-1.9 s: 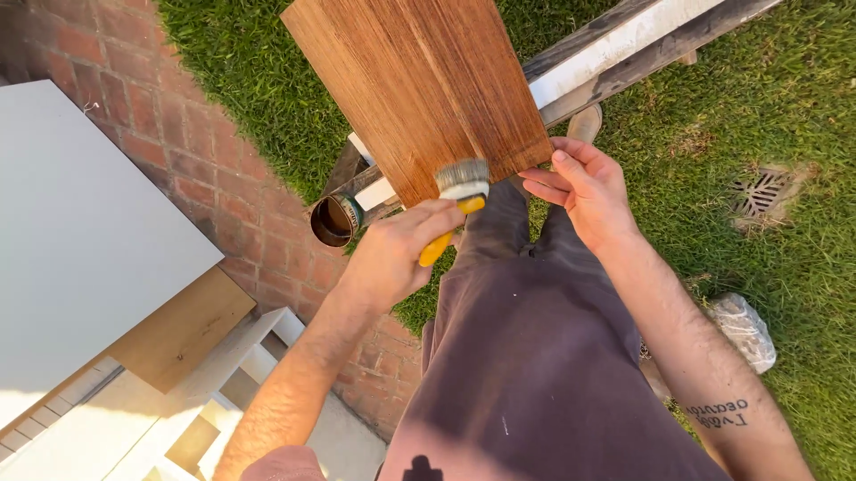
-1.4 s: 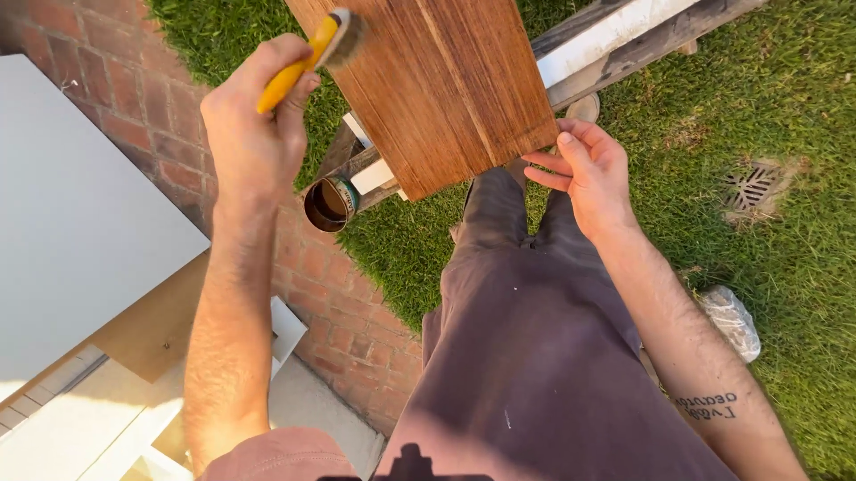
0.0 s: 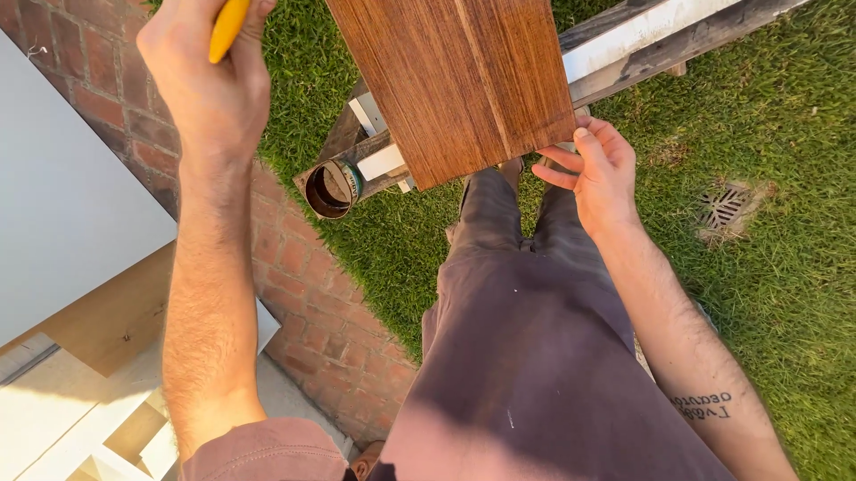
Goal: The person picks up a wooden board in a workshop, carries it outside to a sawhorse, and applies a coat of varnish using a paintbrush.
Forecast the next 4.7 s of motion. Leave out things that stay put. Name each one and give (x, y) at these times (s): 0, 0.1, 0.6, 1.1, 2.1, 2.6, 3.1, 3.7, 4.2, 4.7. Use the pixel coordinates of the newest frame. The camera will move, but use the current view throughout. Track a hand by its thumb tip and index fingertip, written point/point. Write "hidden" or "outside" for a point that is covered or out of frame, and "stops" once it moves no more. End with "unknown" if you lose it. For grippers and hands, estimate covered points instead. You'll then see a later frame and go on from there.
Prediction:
yellow-handled paintbrush: (231, 20) (304, 38) (421, 184) (373, 118) (407, 136) (432, 146) (465, 139) (507, 130) outside (587, 133)
left hand: (267, 1)/outside (306, 22)/(325, 9) (424, 218)/(432, 194) (364, 120)/(369, 106) (408, 172)/(413, 156) (417, 146)/(434, 133) unknown
right hand: (579, 133)/(570, 128) (579, 133)/(572, 125) (580, 134)/(571, 125) (579, 131)/(572, 116) (583, 132)/(571, 118) (582, 129)/(571, 116) (587, 129)/(575, 115) (584, 130)/(571, 113) (588, 129)/(577, 118) (647, 108)/(575, 110)

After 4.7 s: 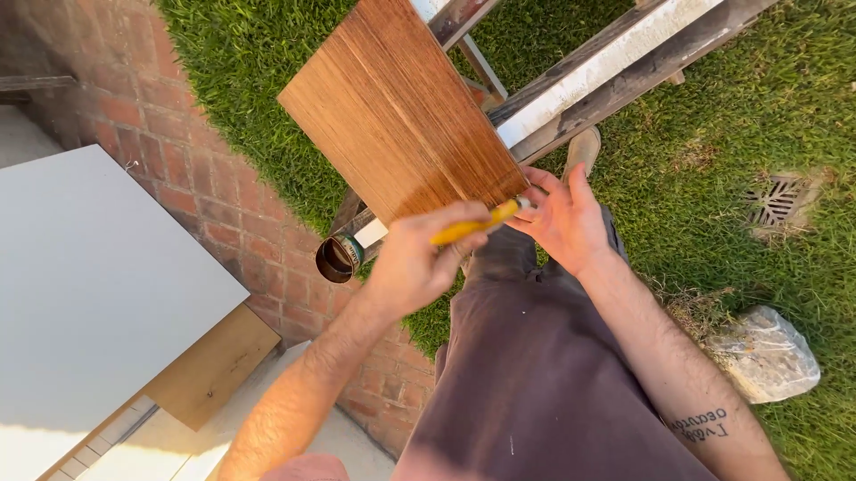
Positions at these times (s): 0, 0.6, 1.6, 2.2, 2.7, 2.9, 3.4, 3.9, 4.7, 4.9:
yellow-handled paintbrush: (490, 218) (338, 20) (309, 336) (320, 274) (329, 264) (325, 268) stops
striped brown wooden board: (401, 118) (401, 118) (401, 118) (401, 118) (401, 118) (401, 118) (401, 118) (408, 117) (423, 106) (421, 109)
left hand: (482, 234)/(488, 217) (361, 9)/outside (269, 381)/(286, 357) (290, 330)/(305, 323) (293, 320)/(307, 312) (290, 324)/(306, 316) (220, 287)/(184, 281) (197, 145)/(206, 104) (249, 234)/(292, 209) (287, 267)/(323, 245)
right hand: (582, 164)/(523, 172) (547, 175)/(529, 171) (550, 172)/(509, 191) (545, 212)/(528, 208) (539, 199)/(521, 198) (511, 180)/(498, 179) (454, 150)/(454, 138) (446, 146)/(450, 132) (457, 139)/(455, 127) (455, 143)/(455, 129)

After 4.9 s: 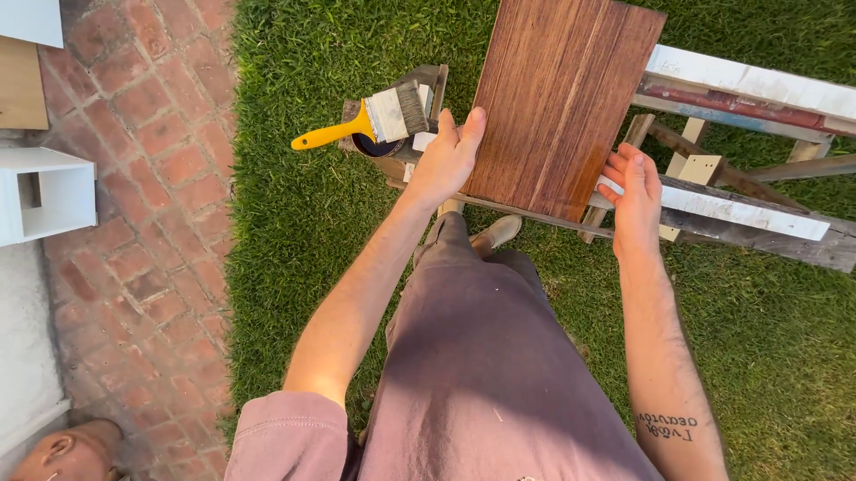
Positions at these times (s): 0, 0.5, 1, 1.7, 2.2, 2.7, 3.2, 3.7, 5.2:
striped brown wooden board: (559, 107) (556, 106) (556, 101) (685, 163) outside outside outside hidden outside
left hand: (482, 108)/(445, 117) (379, 199)/(412, 197) (423, 167)/(443, 150) (620, 87)/(650, 114) outside outside outside unknown
right hand: (641, 159)/(621, 148) (636, 162)/(617, 152) (637, 147)/(616, 141) outside/(746, 189) outside outside outside outside outside

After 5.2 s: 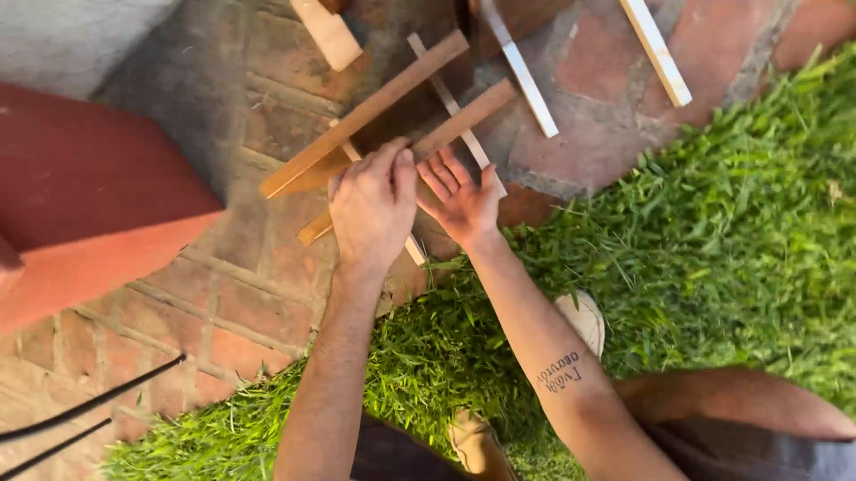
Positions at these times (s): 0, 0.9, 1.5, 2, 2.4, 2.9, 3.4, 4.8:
striped brown wooden board: (417, 155) (403, 165) (406, 168) hidden hidden hidden hidden hidden
left hand: (405, 152)/(411, 142) (394, 160)/(395, 151) (335, 244)/(347, 219) unknown
right hand: (492, 163)/(443, 150) (487, 169)/(442, 163) (483, 204)/(464, 209) outside unknown

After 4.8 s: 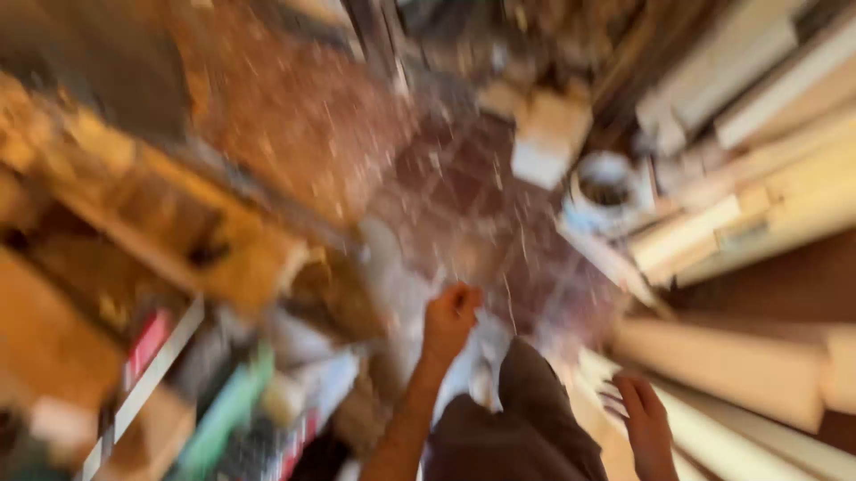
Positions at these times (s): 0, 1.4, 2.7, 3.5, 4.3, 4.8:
reddish-brown wooden board: hidden outside (429, 109) outside outside outside
left hand: (471, 290)/(473, 303) (307, 21)/(311, 30) (569, 82)/(526, 104) outside outside outside
right hand: (620, 379)/(609, 374) outside (466, 44)/(454, 63) outside outside outside

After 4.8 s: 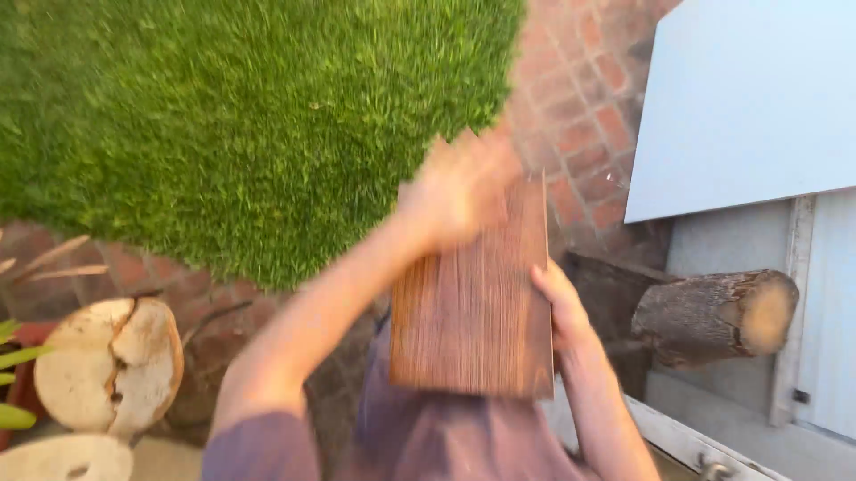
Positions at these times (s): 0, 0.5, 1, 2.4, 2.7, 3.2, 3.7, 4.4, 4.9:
reddish-brown wooden board: (472, 287) outside outside outside outside outside outside outside outside
left hand: (512, 213)/(513, 159) outside outside outside outside outside outside outside outside
right hand: (524, 257)/(522, 239) outside outside outside outside outside outside outside outside

